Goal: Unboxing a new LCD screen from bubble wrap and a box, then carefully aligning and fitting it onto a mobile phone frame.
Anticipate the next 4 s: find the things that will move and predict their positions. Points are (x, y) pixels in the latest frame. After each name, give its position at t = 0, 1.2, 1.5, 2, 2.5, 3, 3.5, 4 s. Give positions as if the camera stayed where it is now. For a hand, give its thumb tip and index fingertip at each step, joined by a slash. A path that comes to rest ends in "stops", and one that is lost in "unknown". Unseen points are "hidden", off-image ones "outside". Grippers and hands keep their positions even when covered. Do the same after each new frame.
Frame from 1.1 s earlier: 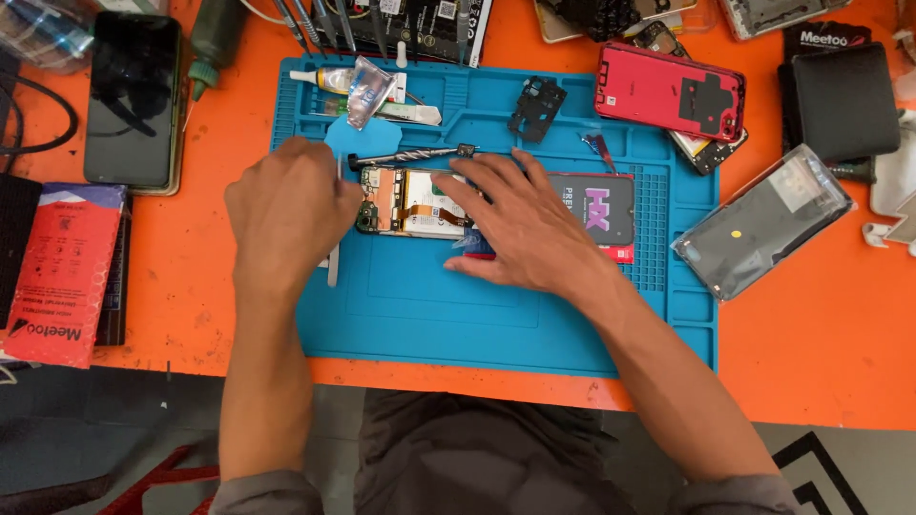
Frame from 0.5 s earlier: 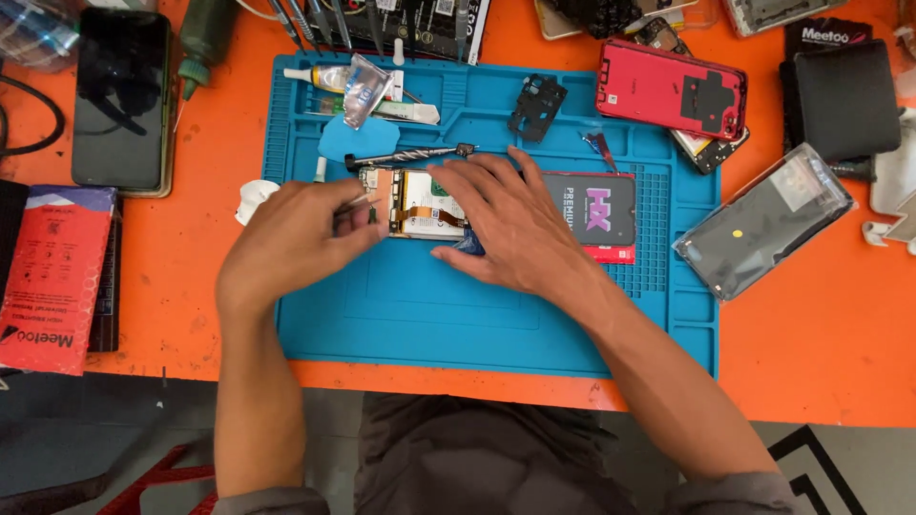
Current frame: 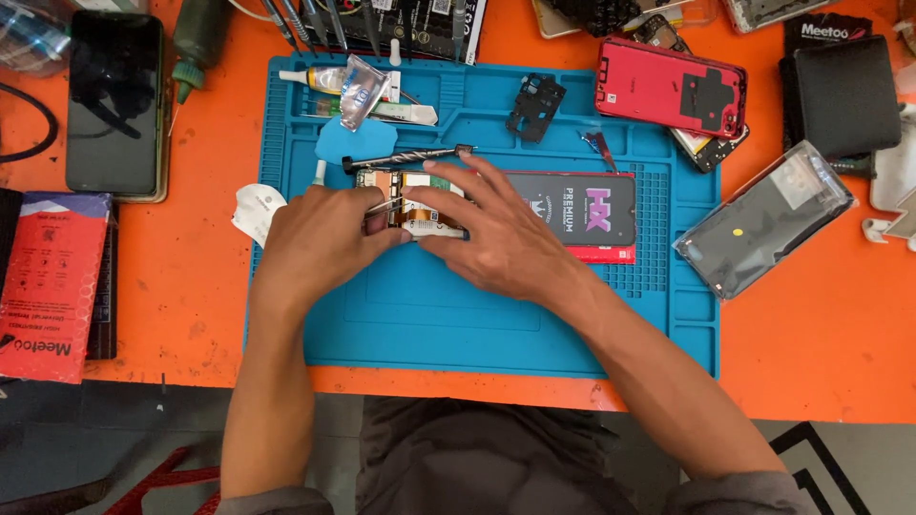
metal tweezers: (378, 209) (388, 233) (389, 234) (387, 225) (390, 226) (394, 223) (384, 213) hidden
left hand: (395, 235)/(374, 241) (393, 247)/(394, 237) (394, 243)/(396, 232) (395, 239)/(397, 225) (397, 242)/(396, 226) (399, 243)/(396, 220) (402, 243)/(398, 211) (391, 212)/(396, 189)
right hand: (435, 246)/(426, 246) (434, 249)/(423, 249) (431, 243)/(424, 226) (430, 246)/(400, 173) (434, 246)/(400, 178) (444, 244)/(427, 189) (445, 238)/(438, 192) (452, 237)/(440, 189)

